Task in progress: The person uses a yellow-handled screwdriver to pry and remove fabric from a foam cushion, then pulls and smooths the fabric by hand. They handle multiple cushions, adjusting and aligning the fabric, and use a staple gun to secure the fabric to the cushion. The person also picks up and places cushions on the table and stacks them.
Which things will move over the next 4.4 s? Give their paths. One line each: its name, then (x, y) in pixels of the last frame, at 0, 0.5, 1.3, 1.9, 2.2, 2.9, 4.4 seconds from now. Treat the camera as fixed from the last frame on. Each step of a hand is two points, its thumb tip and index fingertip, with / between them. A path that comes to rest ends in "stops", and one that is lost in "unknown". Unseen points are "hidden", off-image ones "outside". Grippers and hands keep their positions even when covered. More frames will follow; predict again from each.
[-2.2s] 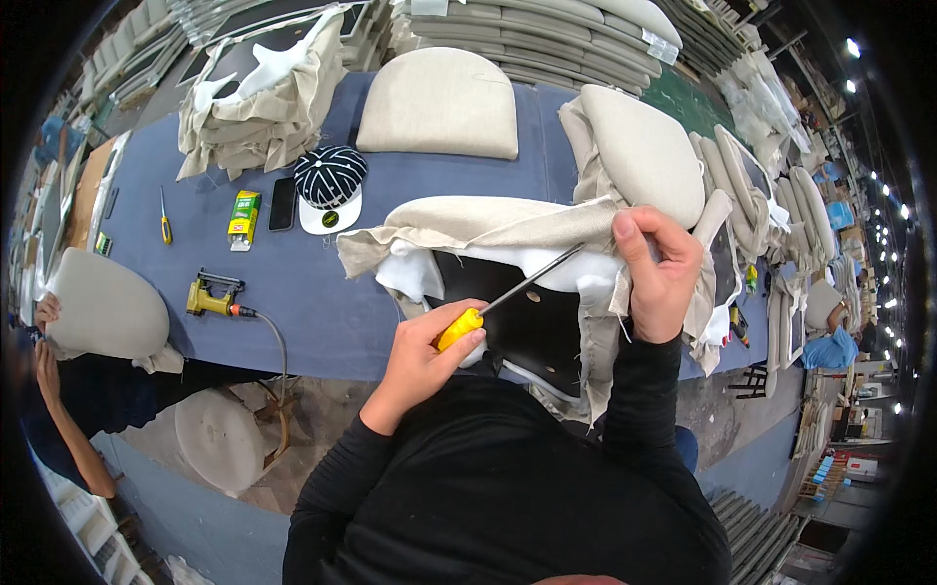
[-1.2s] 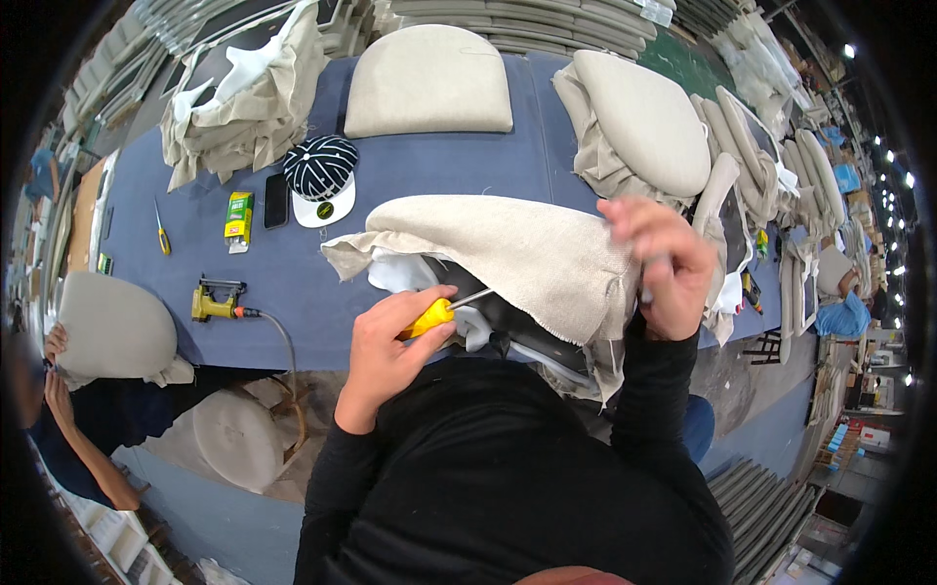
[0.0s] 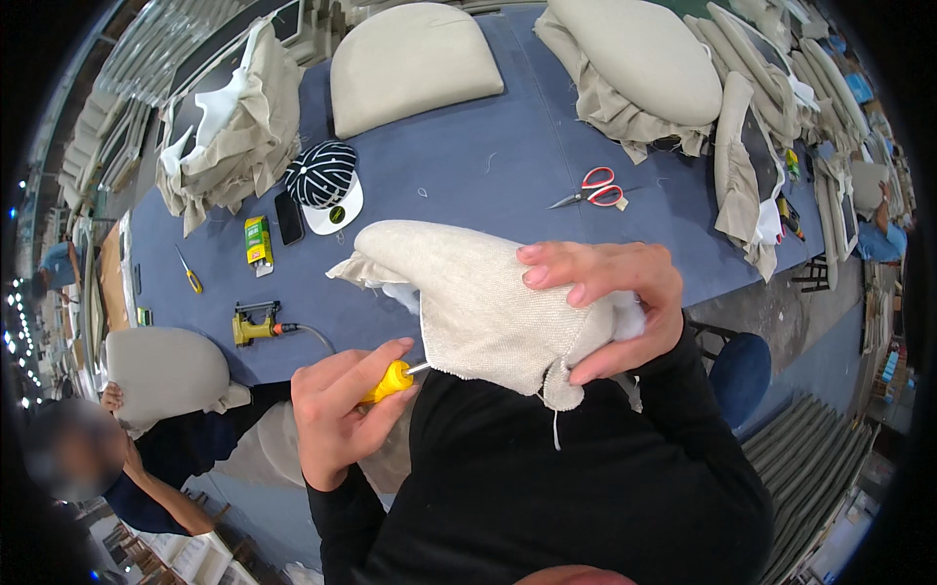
long yellow-handled screwdriver: (401, 374) (393, 388) (378, 405) (346, 308) (275, 372) (228, 292) (444, 252)
beige seat cushion with loose fabric: (490, 297) (475, 311) (458, 314) (423, 339) (411, 331) (434, 335) (443, 382)
white stuffing wad: (627, 314) (612, 321) (605, 319) (528, 259) hidden hidden (501, 294)
left hand: (410, 393)/(398, 345) (406, 405)/(392, 360) (388, 422)/(384, 385) (357, 321)/(354, 308) (292, 368)/(291, 342) (237, 310)/(255, 242) (457, 427)/(467, 380)
right hand: (569, 389)/(567, 301) (552, 396)/(574, 277) (550, 383)/(545, 311) (529, 332)/(473, 236) (438, 192)/(421, 193) (474, 236)/(441, 229) (520, 238)/(467, 243)

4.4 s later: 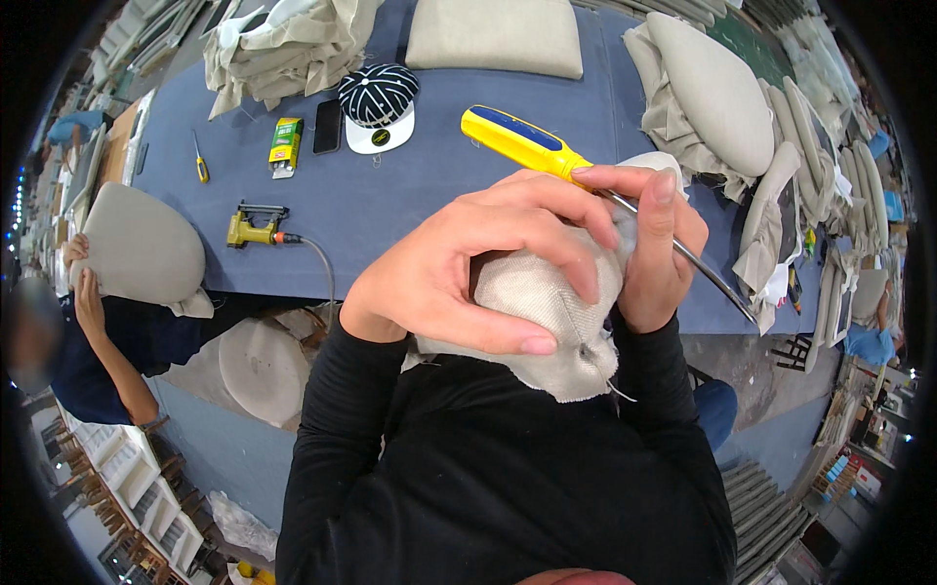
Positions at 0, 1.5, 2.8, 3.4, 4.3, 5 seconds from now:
long yellow-handled screwdriver: (577, 168) (615, 107) (557, 65) (581, 74) (597, 66) (521, 113)
beige seat cushion with loose fabric: (542, 300) (591, 262) (475, 231) (538, 198) (543, 285) (543, 285)
white stuffing wad: (621, 227) hidden hidden hidden (653, 103) (716, 96)
left hand: (542, 356)/(576, 300) (632, 209)/(598, 65) (499, 98)/(521, 66) (589, 211)/(538, 106) (625, 94)/(598, 93) (538, 146)/(529, 111)
right hand: (677, 175)/(586, 173) (707, 127)/(652, 117) (615, 55)/(576, 64) (645, 61)/(589, 82) (682, 91)/(664, 55) (707, 93)/(685, 45)

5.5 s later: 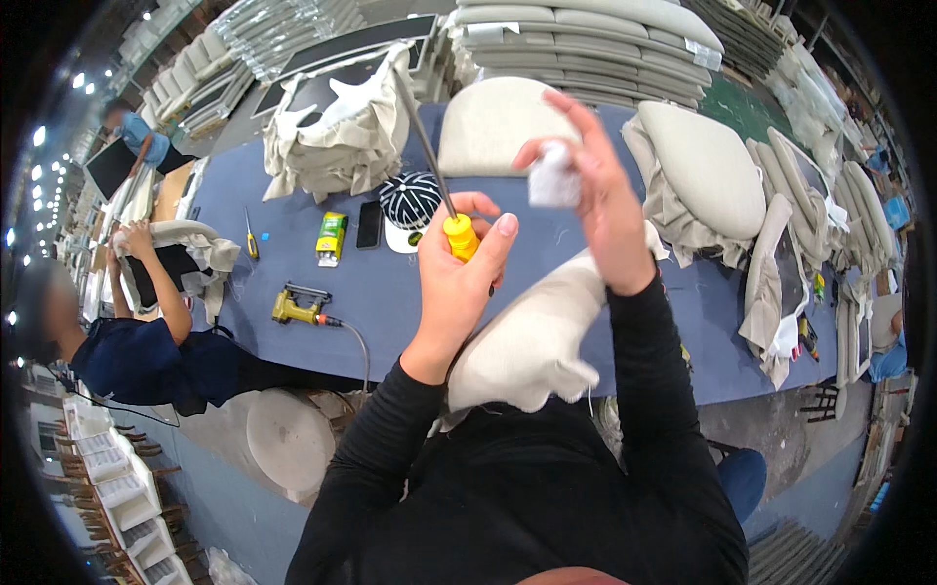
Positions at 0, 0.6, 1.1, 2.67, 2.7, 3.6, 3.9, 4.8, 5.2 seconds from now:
long yellow-handled screwdriver: (457, 225) (522, 230) (658, 205) (568, 189) (571, 189) (638, 215) (592, 297) (534, 295) (570, 337)
beige seat cushion with loose fabric: (534, 336) (534, 336) (534, 336) (534, 336) (534, 336) (532, 276) (540, 282) (548, 269) (543, 274)
white stuffing wad: (553, 175) (531, 200) (516, 215) hidden hidden hidden hidden hidden hidden
small white stuffing tuft: hidden hidden hidden (509, 185) (512, 183) (644, 148) (548, 267) (505, 245) (503, 264)
left hand: (509, 216)/(493, 213) (544, 242)/(543, 207) (528, 214)/(524, 213) (421, 266)/(413, 260) (407, 277)/(400, 268) (450, 267)/(481, 236) (476, 231)/(466, 229) (498, 196)/(469, 217) (500, 200)/(475, 224)
right hand: (581, 156)/(548, 101) (516, 219)/(496, 191) (686, 185)/(659, 185) (512, 176)/(507, 174) (521, 171)/(515, 168) (645, 164)/(655, 137) (549, 279)/(546, 268) (521, 292)/(523, 269) (578, 362)/(575, 323)

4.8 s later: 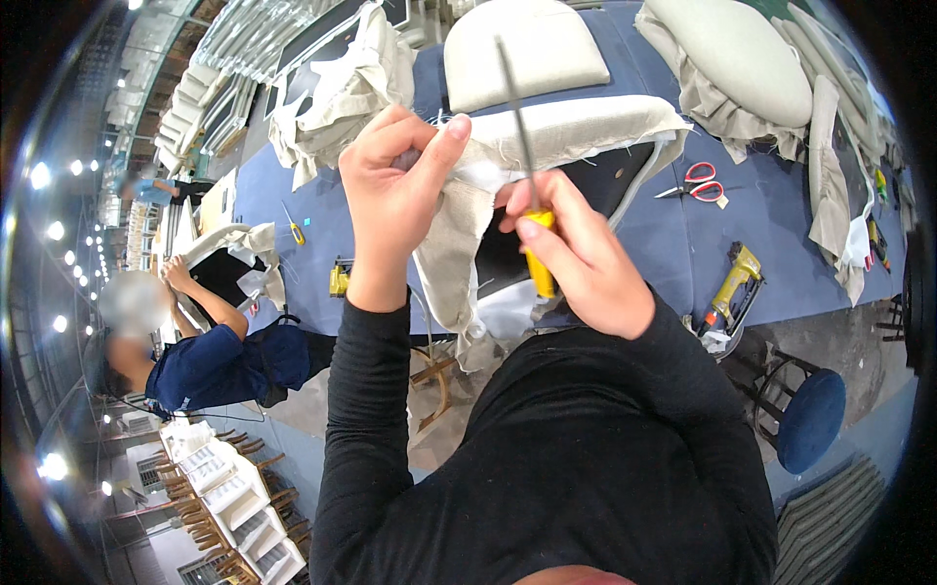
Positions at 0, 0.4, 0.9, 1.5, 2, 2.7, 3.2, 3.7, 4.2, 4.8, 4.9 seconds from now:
long yellow-handled screwdriver: (539, 222) (599, 263) (585, 252) (598, 269) (592, 274) (712, 287) (716, 167) (667, 163) (725, 181) (760, 204) (748, 210)
beige seat cushion with loose fabric: (542, 190) (530, 205) (540, 200) (544, 197) (546, 201) (555, 285) (552, 341) (569, 327) (610, 260) (612, 215) (597, 215)
white stuffing wad: hidden hidden hidden (423, 165) (432, 171) (508, 210) (540, 318) (479, 328) hidden hidden hidden
small white stuffing tuft: (485, 174) (488, 196) (489, 182) (497, 193) (499, 201) hidden hidden hidden hidden hidden hidden
left hand: (462, 124)/(440, 156) (462, 128)/(447, 161) (469, 117)/(457, 147) (486, 124)/(470, 154) (501, 133)/(484, 156) (557, 210)/(539, 196) (587, 325)/(578, 318) (521, 315)/(527, 309) (505, 301)/(519, 307) (489, 233)/(486, 234) (507, 266)/(501, 268)
right hand: (521, 222)/(519, 195) (613, 291)/(602, 245) (589, 272)/(576, 224) (596, 287)/(589, 245) (590, 292)/(586, 248) (685, 282)/(684, 246) (719, 136)/(672, 111) (663, 119)/(611, 141) (747, 136)/(714, 128) (761, 173)/(753, 185) (744, 190)/(733, 195)

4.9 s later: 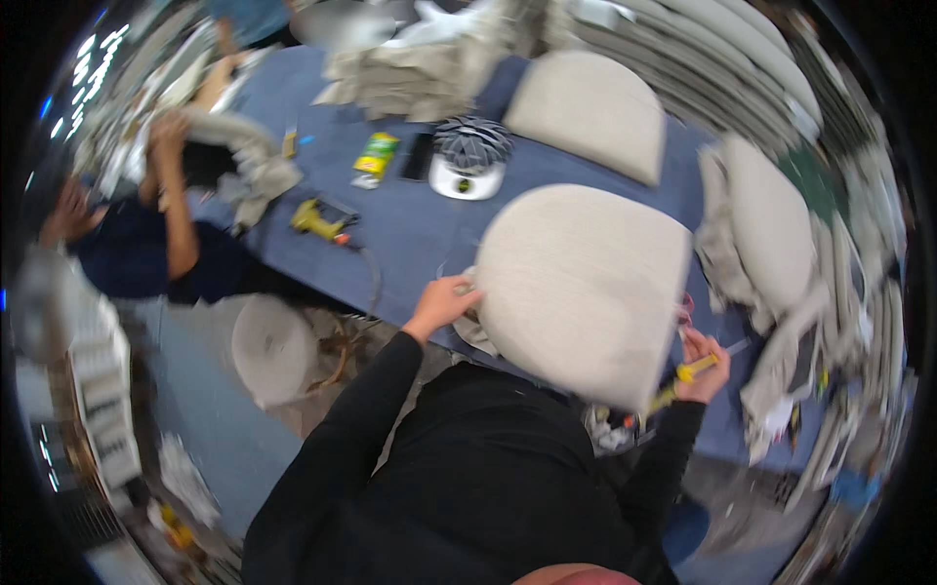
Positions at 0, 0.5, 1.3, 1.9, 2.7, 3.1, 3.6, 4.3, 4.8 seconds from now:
long yellow-handled screwdriver: (709, 361) (644, 397) (671, 355) hidden hidden hidden hidden hidden hidden
beige seat cushion with loose fabric: (581, 292) (574, 292) (577, 272) stops
beige seat cushion with loose fabric: (227, 161) (227, 161) (227, 161) (227, 161) (227, 161) (227, 161) (227, 161) (221, 142) (239, 151)
yellow pneumatic staple gun: (322, 221) (322, 221) (322, 221) (322, 221) (322, 221) (326, 215) (382, 241) (293, 227) (293, 227)
left hand: (483, 292)/(473, 290) (512, 322)/(510, 317) (484, 369)/(478, 353) (422, 427)/(417, 424) (306, 383)/(305, 374) (329, 453)/(336, 462) (275, 371)/(282, 373) (276, 361)/(275, 356) (257, 314)/(260, 308)
right hand: (714, 345)/(703, 344) (632, 392)/(642, 378) (671, 337)/(677, 330) (652, 328)/(674, 300) (362, 275)/(345, 241) (345, 236)/(337, 208) (399, 268)/(398, 234) (211, 127)/(219, 97) (239, 131)/(240, 99)

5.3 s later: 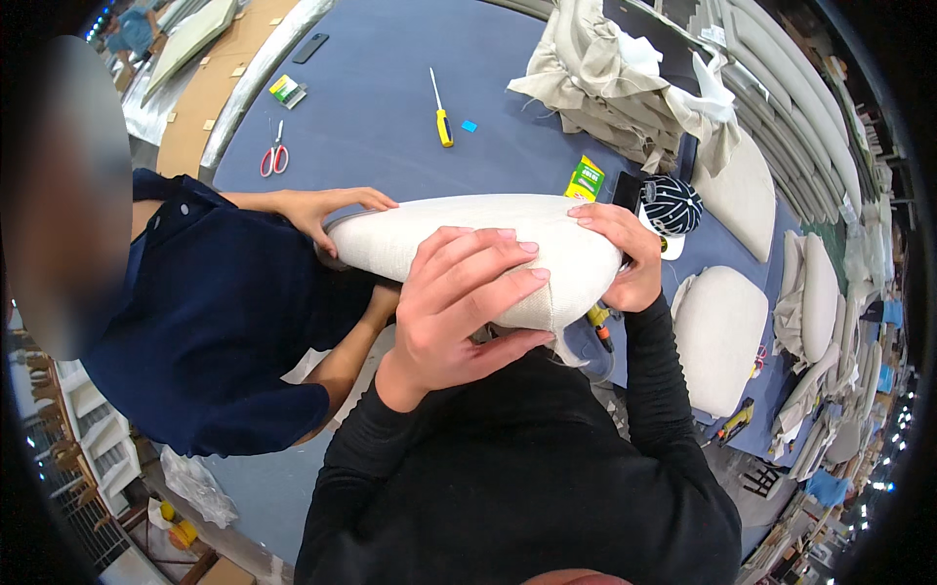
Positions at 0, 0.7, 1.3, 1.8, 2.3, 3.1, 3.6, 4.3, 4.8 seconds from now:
beige seat cushion with loose fabric: (483, 256) (490, 285) (479, 258) (489, 248) (489, 261) (499, 163) (511, 159) (482, 173) (457, 165)
small blue square piece: (468, 126) (468, 126) (524, 141) (644, 192) (579, 316) (635, 304) (638, 276) hidden hidden
left hand: (542, 329)/(538, 278) (495, 370)/(510, 354) (465, 356)/(476, 315) (542, 311)/(541, 228) (550, 321)/(548, 249) (528, 139)/(510, 61) (543, 146)/(525, 62) (459, 156)/(458, 141) (456, 170)/(435, 155)
right hand: (579, 270)/(577, 221) (521, 168)/(509, 162) (485, 158)/(482, 156) (655, 188)/(659, 120) (583, 300)/(611, 187) (639, 302)/(643, 293) (636, 279)/(640, 269) (531, 156)/(571, 77) (582, 67)/(511, 41)

